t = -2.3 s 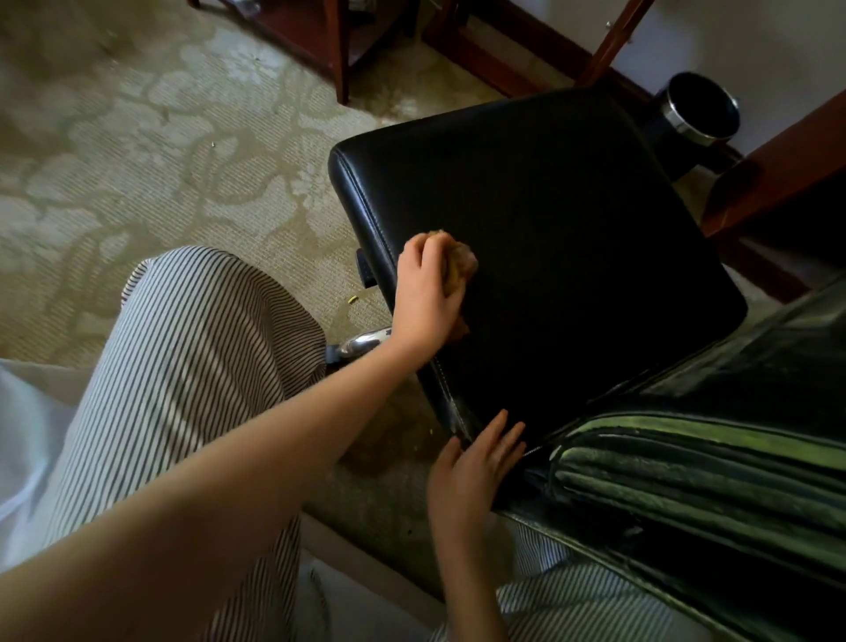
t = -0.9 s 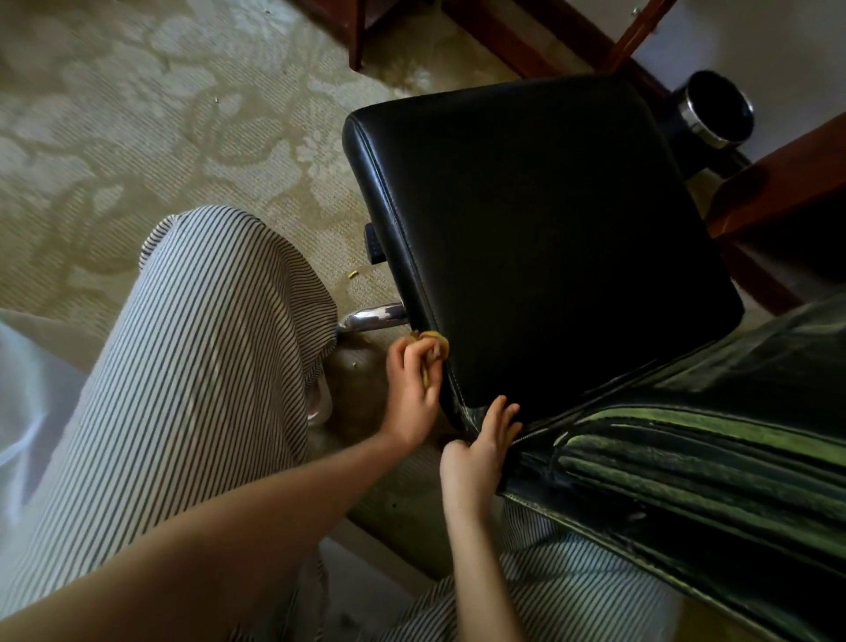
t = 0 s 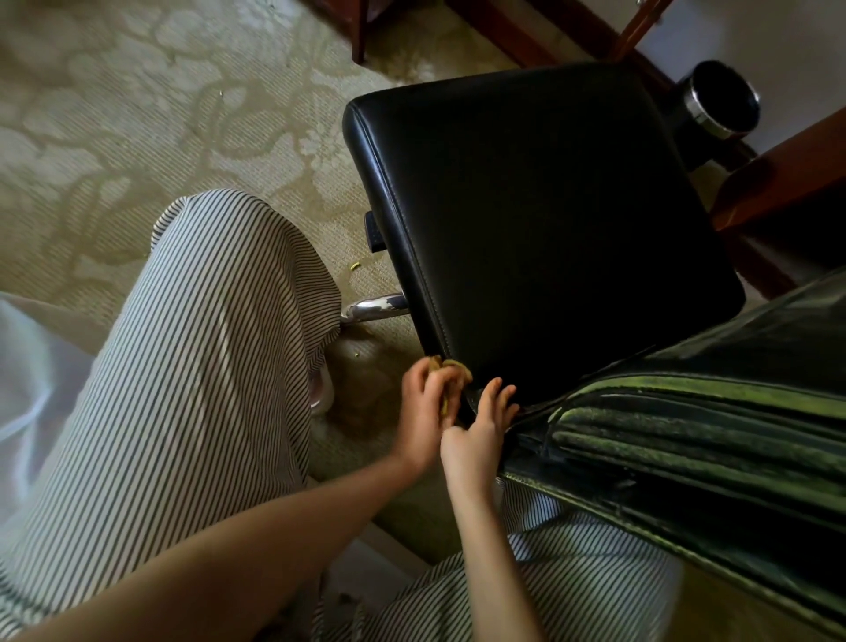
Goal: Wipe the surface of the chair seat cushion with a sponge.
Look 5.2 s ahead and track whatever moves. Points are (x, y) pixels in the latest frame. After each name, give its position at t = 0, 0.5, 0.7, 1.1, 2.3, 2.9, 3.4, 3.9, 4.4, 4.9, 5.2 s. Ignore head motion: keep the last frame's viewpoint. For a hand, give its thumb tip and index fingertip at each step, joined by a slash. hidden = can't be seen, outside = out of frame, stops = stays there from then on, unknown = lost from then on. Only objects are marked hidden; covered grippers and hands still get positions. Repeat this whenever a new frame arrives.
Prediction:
yellow sponge cloth: (452, 376) (515, 368) (578, 377) (541, 405) (566, 432) (631, 423) (588, 437) (661, 346) (652, 393) (560, 302) (514, 274)
black leather swivel chair: (608, 302) (619, 314) (628, 316) (647, 323) (676, 317) (683, 299) (689, 301) (683, 297) (678, 297) (676, 303) (676, 308)
left hand: (454, 387)/(453, 368) (515, 382)/(523, 340) (573, 386)/(592, 361) (557, 452)/(559, 450) (606, 455)/(615, 458) (664, 403)/(682, 375) (612, 436)/(643, 434) (697, 325)/(700, 314) (666, 391)/(669, 382) (570, 299)/(575, 275) (515, 260)/(523, 236)
right hand: (462, 425)/(501, 377) (501, 446)/(533, 392) (504, 469)/(529, 416) (543, 535)/(567, 478) (578, 481)/(606, 441) (577, 458)/(616, 431) (595, 464)/(629, 432) (621, 401)/(661, 381) (611, 407)/(625, 387) (619, 402)/(655, 380) (616, 403)/(652, 383)

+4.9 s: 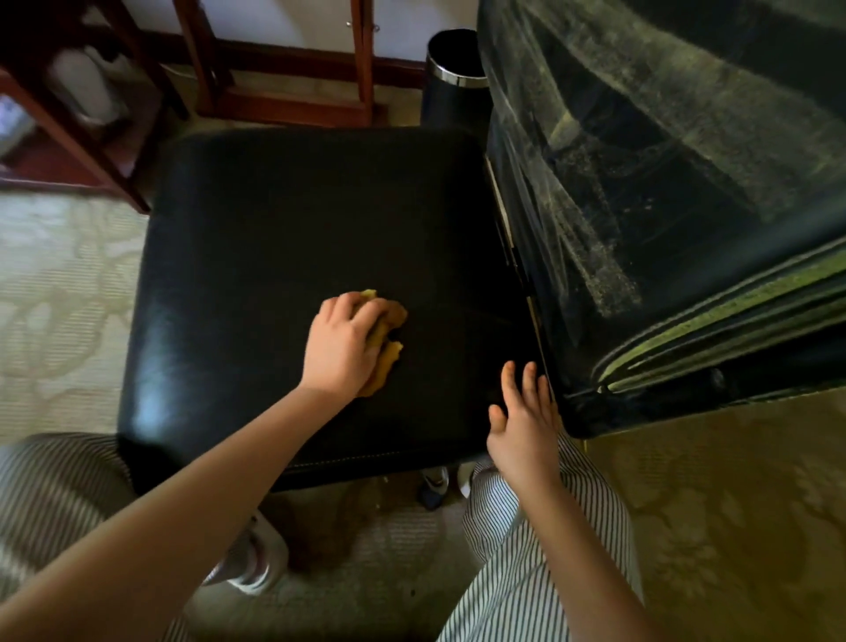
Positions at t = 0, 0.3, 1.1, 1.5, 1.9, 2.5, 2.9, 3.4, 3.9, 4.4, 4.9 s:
yellow sponge cloth: (379, 342) (317, 346) (512, 294) (503, 293) (504, 299) (492, 256) (498, 240) (487, 236) (488, 168) (499, 234) (377, 175)
black leather swivel chair: (482, 271) (485, 277) (479, 259) (485, 257) (485, 262) (481, 262) (484, 262) (487, 255) (484, 240) (483, 247) (473, 247)
left hand: (384, 334)/(379, 306) (307, 334)/(301, 306) (515, 322)/(523, 309) (515, 271)/(511, 275) (512, 279)/(514, 283) (500, 242)/(500, 246) (496, 226)/(503, 218) (485, 228)/(499, 220) (489, 166)/(488, 151) (499, 226)/(507, 216) (377, 172)/(373, 145)
right hand: (496, 397)/(515, 352) (493, 400)/(515, 357) (500, 351)/(508, 327) (486, 351)/(497, 330) (486, 351)/(497, 332) (490, 312)/(503, 286) (485, 312)/(494, 288) (487, 282)/(499, 265) (481, 281)/(490, 257) (483, 280)/(493, 257) (477, 278)/(484, 256)

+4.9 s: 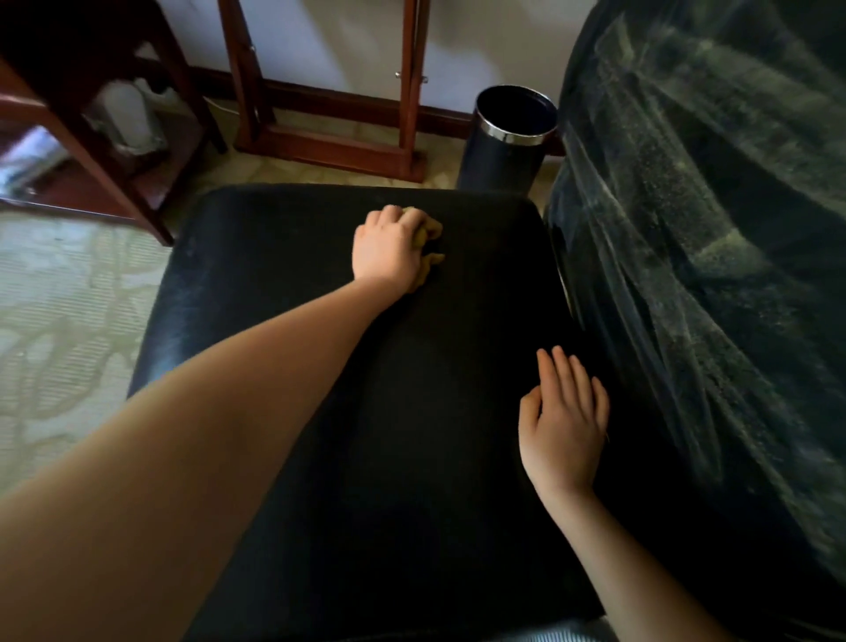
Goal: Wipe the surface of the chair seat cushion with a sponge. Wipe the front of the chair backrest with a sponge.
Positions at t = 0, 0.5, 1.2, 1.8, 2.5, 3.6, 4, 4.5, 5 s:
yellow sponge cloth: (424, 246) (357, 316) (539, 443) hidden hidden hidden hidden hidden hidden
black leather swivel chair: (535, 344) (539, 355) outside outside hidden hidden hidden hidden hidden
left hand: (425, 244)/(424, 213) (354, 310)/(360, 280) (667, 390)/(592, 374) unknown
right hand: (540, 386)/(547, 354) (497, 411)/(500, 368) outside unknown

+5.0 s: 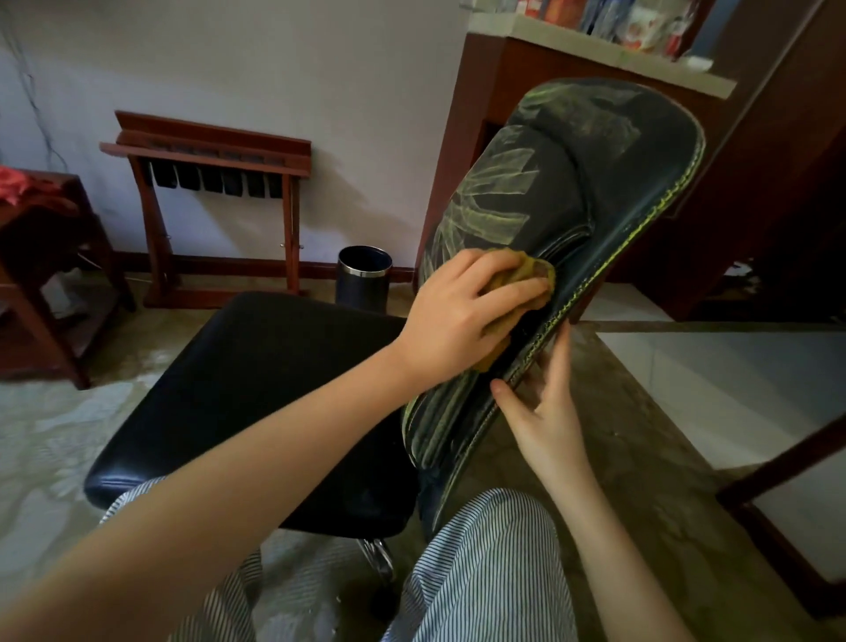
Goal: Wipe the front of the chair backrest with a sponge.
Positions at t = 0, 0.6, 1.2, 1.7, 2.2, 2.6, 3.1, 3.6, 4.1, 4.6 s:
yellow sponge cloth: (513, 294) (433, 389) (491, 331) (433, 415) (433, 373) (395, 437) (420, 386) (397, 448) (416, 392) (415, 419)
black leather swivel chair: (416, 364) (423, 363) (415, 374) (417, 376) (406, 374) stops
left hand: (523, 300)/(539, 276) (438, 400)/(452, 379) (491, 347)/(513, 321) (430, 435)/(453, 417) (441, 375)/(455, 355) (403, 434)/(412, 418) (428, 384)/(434, 362) (402, 454)/(409, 436) (422, 401)/(430, 382) (419, 432)/(430, 411)
right hand: (493, 382)/(552, 316) (495, 384)/(554, 322) (478, 402)/(533, 345) (478, 404)/(533, 348) (463, 412)/(524, 357) (466, 411)/(528, 356) (455, 429)/(509, 374) (462, 428)/(513, 378) (443, 452)/(489, 405) (446, 451)/(489, 408)

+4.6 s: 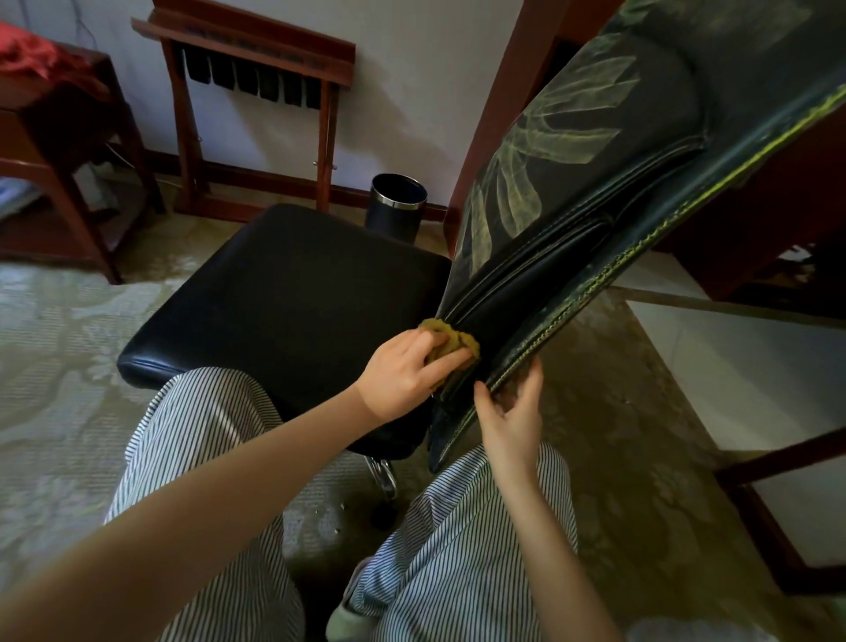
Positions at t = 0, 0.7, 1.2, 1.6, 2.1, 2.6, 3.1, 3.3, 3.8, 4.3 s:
yellow sponge cloth: (449, 347) (486, 306) (448, 374) (464, 341) (511, 307) (455, 372) (408, 420) (414, 395) (434, 404) (461, 378)
left hand: (452, 360)/(467, 340) (494, 317)/(508, 292) (446, 392)/(467, 376) (469, 351)/(481, 325) (509, 321)/(525, 299) (457, 392)/(474, 369) (411, 406)/(416, 388) (418, 377)/(418, 356) (442, 403)/(445, 392) (469, 389)/(475, 369)

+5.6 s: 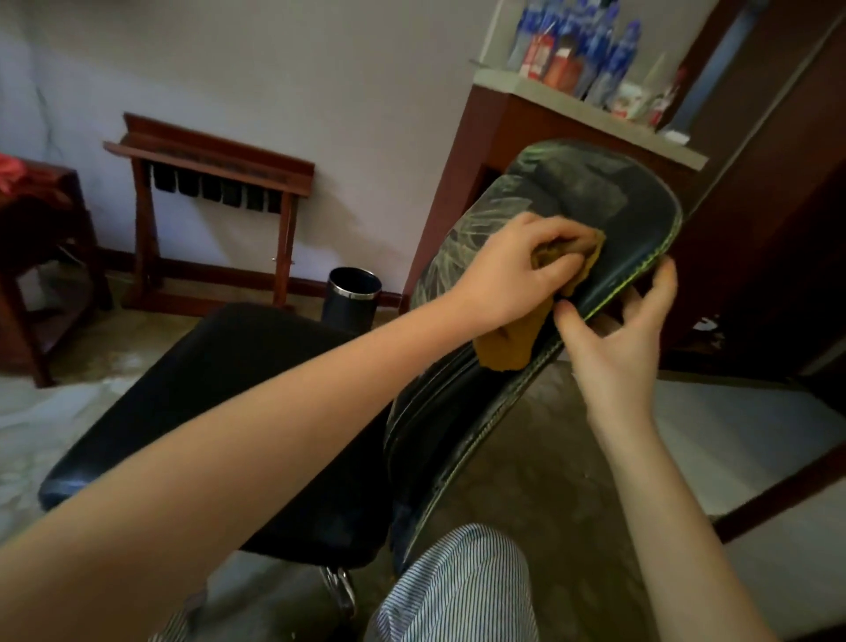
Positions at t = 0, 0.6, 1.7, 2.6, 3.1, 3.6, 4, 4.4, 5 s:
yellow sponge cloth: (531, 304) (478, 356) (492, 349) (464, 354) (513, 294) (447, 342) (497, 335) (457, 326) (425, 414)
black leather swivel chair: (403, 390) (432, 362) (438, 343) (423, 340) (418, 335) (413, 341) (415, 340) (412, 338) (401, 353)
left hand: (574, 257)/(587, 231) (492, 300)/(498, 281) (504, 292)/(508, 272) (469, 305)/(477, 300) (531, 247)/(540, 236) (450, 307)/(455, 304) (514, 274)/(521, 266) (460, 288)/(464, 284) (436, 355)/(442, 346)
right hand: (560, 296)/(654, 242) (568, 303)/(653, 244) (582, 300)/(558, 288) (578, 300)/(558, 289) (550, 312)/(532, 303) (547, 318)/(527, 305) (546, 315)/(529, 302) (555, 326)/(525, 301) (501, 382)/(445, 346)

